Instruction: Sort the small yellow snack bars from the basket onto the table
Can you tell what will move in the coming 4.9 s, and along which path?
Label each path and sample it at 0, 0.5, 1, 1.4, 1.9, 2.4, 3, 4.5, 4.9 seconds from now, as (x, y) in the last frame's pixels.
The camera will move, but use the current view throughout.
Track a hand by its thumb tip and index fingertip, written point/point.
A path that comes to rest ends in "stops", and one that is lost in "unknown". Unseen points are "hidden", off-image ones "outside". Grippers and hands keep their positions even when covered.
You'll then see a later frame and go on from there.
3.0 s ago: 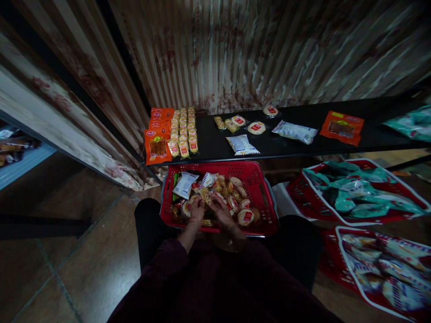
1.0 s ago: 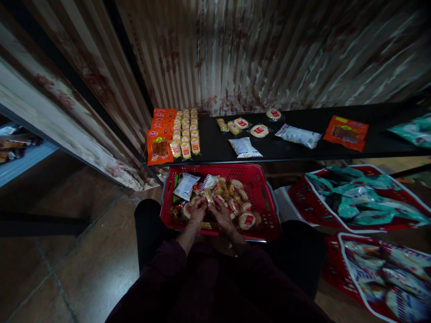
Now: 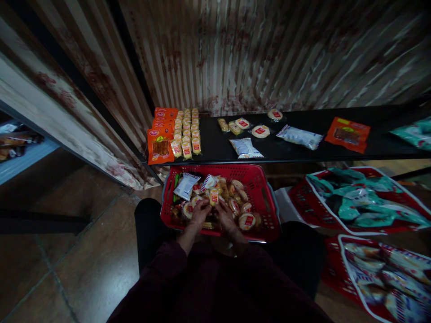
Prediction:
small yellow snack bar with red label: (213, 197) (213, 198) (213, 198) (213, 197) (210, 192) (208, 178) (204, 166) (199, 150) (198, 150)
left hand: (213, 206)/(211, 201) (212, 206)/(210, 202) (212, 206)/(209, 202) (212, 205)/(208, 201) (210, 200)/(207, 197) (206, 187)/(205, 183) (201, 175)/(200, 174) (196, 163)/(198, 154) (196, 163)/(199, 153)
right hand: (216, 203)/(214, 198) (215, 204)/(215, 198) (214, 203)/(213, 197) (214, 200)/(213, 196) (212, 193)/(211, 189) (209, 181)/(208, 174) (205, 170)/(205, 162) (201, 154)/(201, 150) (200, 153)/(201, 148)

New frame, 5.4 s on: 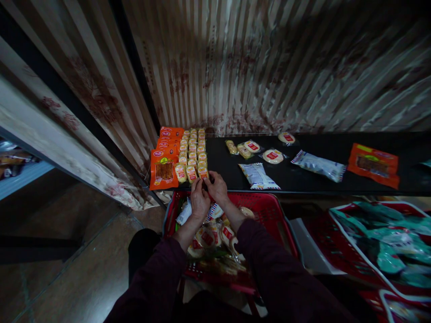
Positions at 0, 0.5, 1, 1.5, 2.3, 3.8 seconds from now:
left hand: (202, 191)/(204, 179) (202, 193)/(203, 180) (195, 193)/(197, 180) (196, 190)/(197, 178) (194, 192)/(195, 179) (198, 187)/(201, 179)

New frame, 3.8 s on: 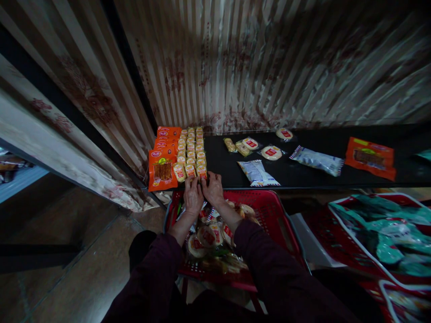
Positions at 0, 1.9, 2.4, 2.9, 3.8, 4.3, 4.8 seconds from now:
small yellow snack bar with red label: hidden (224, 230) (218, 234) (221, 235) (220, 241) (221, 238) (220, 235)
left hand: (198, 186)/(201, 178) (217, 233)/(220, 227) (212, 233)/(209, 228) (216, 237)/(215, 235) (215, 252)/(215, 246) (219, 246)/(218, 241) (218, 247)/(218, 243)
right hand: (204, 179)/(207, 172) (231, 222)/(232, 226) (223, 238)/(223, 228) unknown

